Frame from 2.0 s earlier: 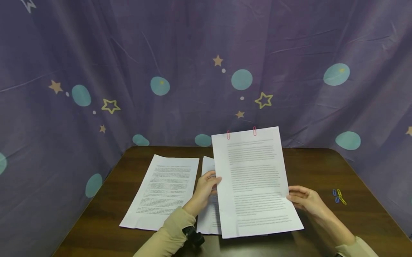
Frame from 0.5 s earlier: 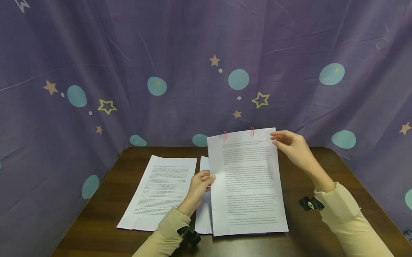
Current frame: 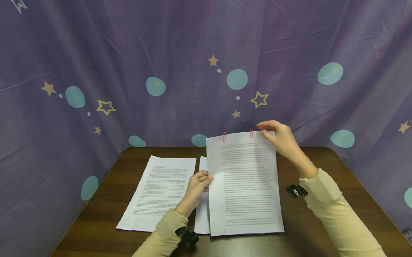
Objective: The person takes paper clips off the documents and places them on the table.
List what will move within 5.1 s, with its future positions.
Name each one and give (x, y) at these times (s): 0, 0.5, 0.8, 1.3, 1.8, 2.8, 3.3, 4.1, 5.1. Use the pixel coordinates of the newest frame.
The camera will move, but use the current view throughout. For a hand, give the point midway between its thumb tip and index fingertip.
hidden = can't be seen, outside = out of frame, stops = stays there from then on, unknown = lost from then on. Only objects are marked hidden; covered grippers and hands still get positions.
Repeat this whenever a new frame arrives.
red paper clip: (251, 133) (253, 135) (254, 136) (255, 136) (260, 132) (286, 147) (303, 159) (325, 175) (341, 187)
red paper clip: (224, 137) (224, 137) (225, 138) (226, 139) (224, 139) (218, 139) stops
right hand: (255, 129) (249, 131) (249, 132) (251, 131) (257, 127) (283, 142) (300, 155) (323, 171) (337, 185)

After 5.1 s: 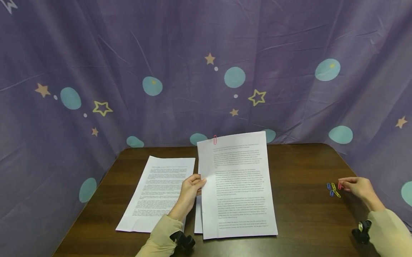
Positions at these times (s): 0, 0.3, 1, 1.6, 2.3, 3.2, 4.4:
right hand: (336, 183) (334, 184) (336, 182) (313, 162) (276, 144) (235, 138) (218, 138)

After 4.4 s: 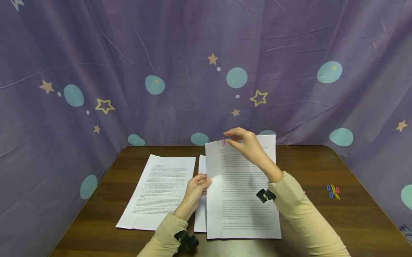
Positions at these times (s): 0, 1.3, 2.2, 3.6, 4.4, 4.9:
red paper clip: (223, 141) (224, 143) (225, 139) (253, 140) (275, 149) (293, 156)
right hand: (221, 138) (220, 139) (222, 135) (249, 136) (272, 144) (289, 152)

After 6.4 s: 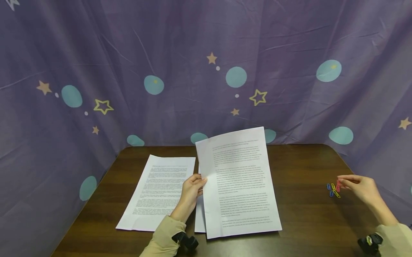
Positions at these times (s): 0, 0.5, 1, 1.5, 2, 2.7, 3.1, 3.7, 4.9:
red paper clip: (339, 183) (342, 189) (346, 195) (345, 196) stops

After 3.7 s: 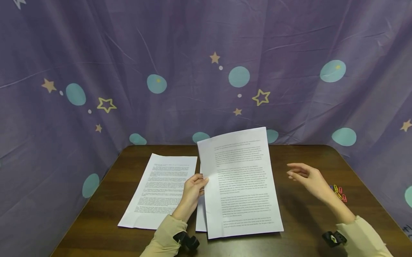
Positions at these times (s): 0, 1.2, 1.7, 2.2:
stack of printed white pages: (238, 183) (246, 183) (262, 182) (278, 181)
left hand: (204, 179) (210, 178) (223, 177) (238, 175)
right hand: (284, 170) (274, 176) (289, 175) (305, 175)

